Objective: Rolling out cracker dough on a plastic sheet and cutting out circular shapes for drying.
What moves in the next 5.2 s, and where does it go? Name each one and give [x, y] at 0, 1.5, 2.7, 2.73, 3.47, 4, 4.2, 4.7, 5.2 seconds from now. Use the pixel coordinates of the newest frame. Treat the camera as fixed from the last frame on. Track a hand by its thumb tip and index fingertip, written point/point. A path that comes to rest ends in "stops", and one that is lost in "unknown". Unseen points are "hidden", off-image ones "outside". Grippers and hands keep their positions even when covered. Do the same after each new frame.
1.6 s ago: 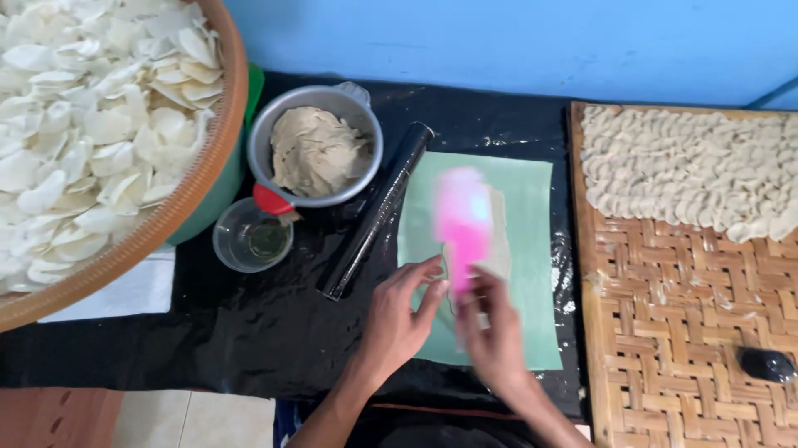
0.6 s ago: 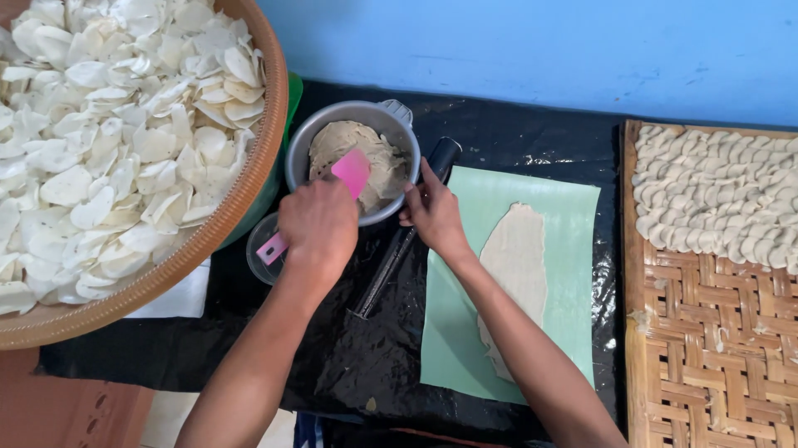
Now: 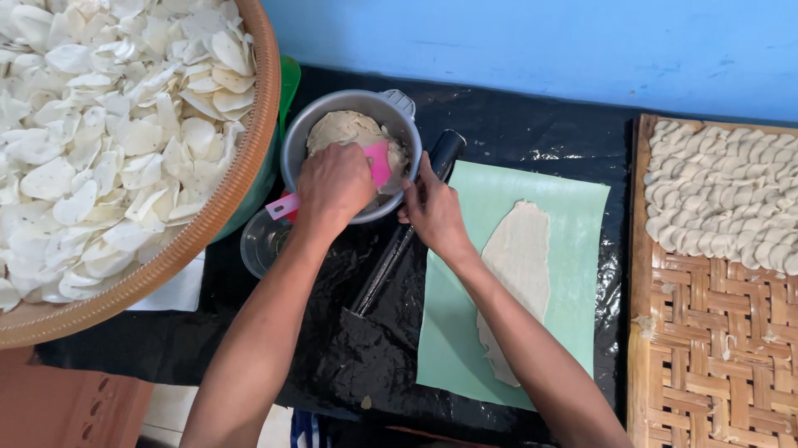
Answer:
pink spatula: [339, 182] [495, 257] [494, 273] [493, 275] [499, 280] [485, 289] [481, 284] [487, 286] [330, 191]
left hand: [370, 163]/[356, 173] [493, 279]/[511, 249] [513, 293]/[529, 259] [510, 292]/[526, 258] [503, 308]/[522, 262] [499, 316]/[513, 276] [495, 307]/[509, 271] [498, 309]/[520, 271] [349, 211]/[347, 187]
right hand: [406, 183]/[422, 151] [571, 216]/[581, 201] stops

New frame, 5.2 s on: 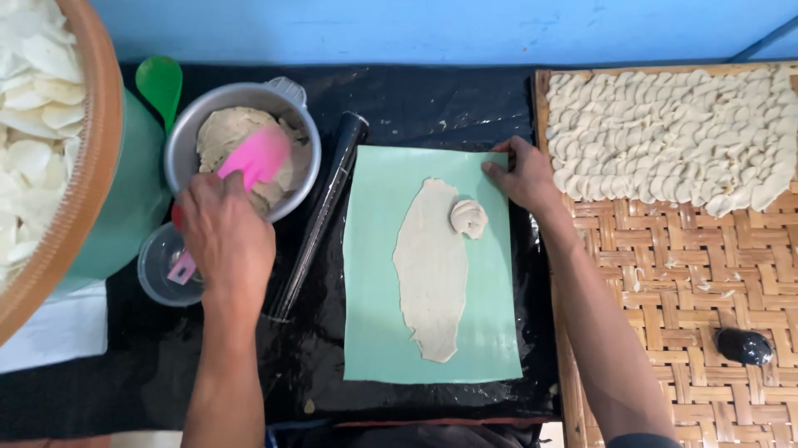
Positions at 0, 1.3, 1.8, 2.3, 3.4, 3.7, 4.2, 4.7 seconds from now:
black rolling pin: [317, 215] [414, 200] [418, 224] [421, 211] [423, 191] [423, 181] [419, 207] [426, 232]
left hand: [245, 206]/[236, 180] [406, 218]/[403, 187] [417, 270]/[412, 221] [426, 195]/[407, 156] [432, 165]/[407, 125] [421, 199]/[415, 165] [434, 207]/[409, 170] [426, 249]/[403, 200]
right hand: [485, 166]/[497, 154] [468, 148]/[481, 127] [483, 220]/[503, 178] [467, 179]/[485, 145] [469, 156]/[483, 130] [485, 124]/[487, 125] [468, 153]/[480, 137] [482, 225]/[502, 182]

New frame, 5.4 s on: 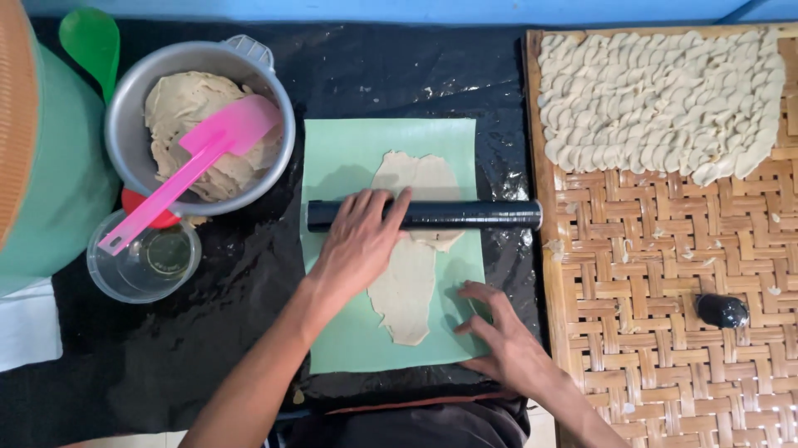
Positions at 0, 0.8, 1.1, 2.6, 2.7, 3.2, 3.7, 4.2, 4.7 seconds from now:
black rolling pin: [424, 215] [418, 175] [421, 205] [423, 220] [424, 205] [426, 231] [425, 275] [420, 273] [422, 209]
green plastic sheet with dough: [394, 244] [389, 197] stops
left hand: [399, 234]/[404, 190] [403, 148]/[380, 102] [410, 221]/[387, 168] [418, 182]/[393, 140] [419, 150]/[391, 109] [416, 216]/[392, 169] [401, 301]/[395, 263] [405, 292]/[405, 255] [420, 171]/[401, 119]
right hand: [460, 362]/[459, 326] [467, 139]/[496, 98] [470, 216]/[503, 171] [473, 187]/[496, 153] [476, 159]/[500, 125] [481, 223]/[509, 183] [473, 312]/[496, 272] [464, 284]/[490, 248] [471, 154]/[497, 116]

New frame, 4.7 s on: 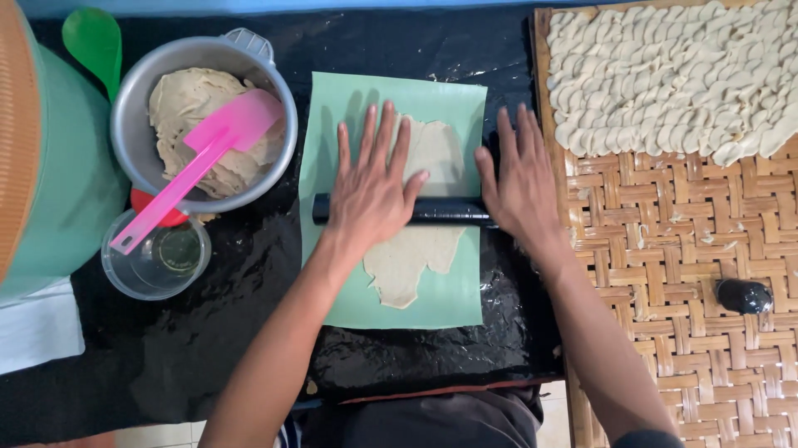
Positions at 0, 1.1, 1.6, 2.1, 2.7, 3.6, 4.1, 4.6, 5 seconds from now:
pink spatula: [203, 162] [203, 162] [203, 162] [203, 162] [203, 162] [203, 162] [184, 173] [189, 205] [187, 189]
black rolling pin: [428, 212] [433, 290] [432, 227] [432, 282] [434, 280] [341, 189] [346, 214] stops
green plastic sheet with dough: [393, 202] [393, 202] [393, 202] [393, 202] [393, 202] [453, 209] [439, 197] stops
left hand: [424, 173]/[402, 118] [410, 308]/[400, 277] [409, 169]/[376, 127] [413, 287]/[391, 235] [394, 309]/[386, 282] [325, 238]/[296, 218] [183, 200]/[172, 183] [179, 219]/[187, 219] [193, 185]/[202, 196]
right hand: [477, 153]/[504, 111] [476, 311]/[498, 274] [482, 169]/[510, 136] [473, 283]/[511, 237] [480, 333]/[504, 316] [541, 307]/[545, 284] [443, 269]/[464, 231] [337, 223]/[347, 186] [283, 179]/[301, 123]

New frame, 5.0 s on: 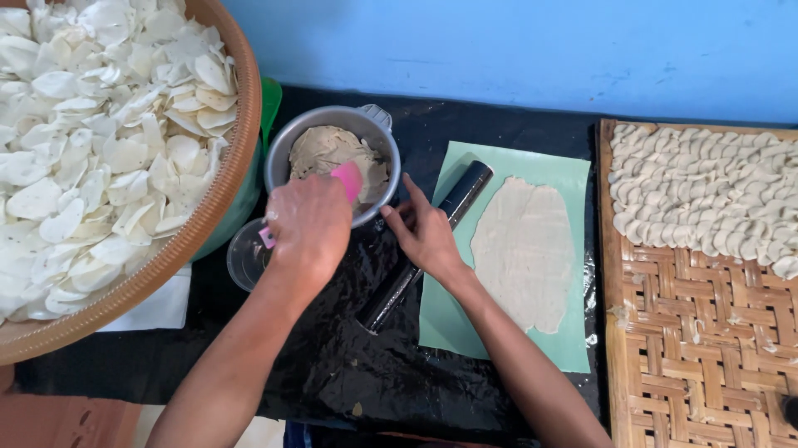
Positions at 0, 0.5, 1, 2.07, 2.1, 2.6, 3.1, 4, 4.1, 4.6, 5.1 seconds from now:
pink spatula: [317, 202] [329, 205] [338, 202] [431, 304] [429, 302] [423, 341] [405, 335] [415, 343] [416, 341] [454, 351] [443, 361]
left hand: [327, 199]/[327, 209] [349, 186]/[338, 204] [351, 187]/[345, 203] [423, 316]/[422, 319] [422, 316]/[420, 315] [406, 357]/[445, 326] [385, 350]/[430, 324] [409, 375]/[416, 322] [413, 368]/[417, 320] [457, 371]/[456, 335] [440, 395]/[459, 339]
right hand: [386, 211]/[409, 173] [378, 208]/[408, 170] [380, 208]/[411, 172] [499, 355]/[508, 318] [500, 369]/[511, 331] [510, 378]/[535, 353] [507, 376]/[533, 359] [501, 372]/[517, 362] [498, 371]/[512, 362] stops

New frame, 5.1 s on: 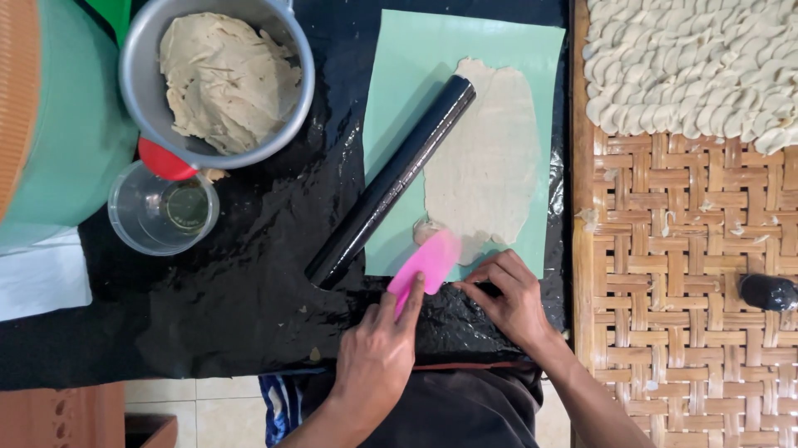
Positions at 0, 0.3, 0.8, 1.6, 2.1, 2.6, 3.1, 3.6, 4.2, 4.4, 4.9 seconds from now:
pink spatula: [401, 294] [390, 294] [377, 290] [190, 112] stops
black rolling pin: [390, 182] [390, 182] [390, 182] [396, 177] [425, 238] [428, 236] [423, 269] [437, 261] [427, 217] [429, 249] [432, 224]
left hand: [402, 329]/[416, 271] [391, 331]/[401, 273] [380, 324]/[392, 266] [386, 226]/[364, 185] [379, 260]/[396, 220] [403, 262]/[409, 209] [396, 285]/[395, 252] [422, 281]/[397, 236] [419, 194]/[377, 142] [413, 275]/[396, 235] [423, 225]/[388, 179]
right hand: [460, 287]/[473, 278] [459, 288]/[473, 280] [459, 289]/[472, 281] [464, 285]/[469, 275] [492, 270]/[501, 266] [472, 241]/[500, 190] [484, 289]/[480, 258] [472, 272]/[479, 223] [460, 168]/[475, 115] [466, 238]/[487, 183] [451, 212]/[465, 164]

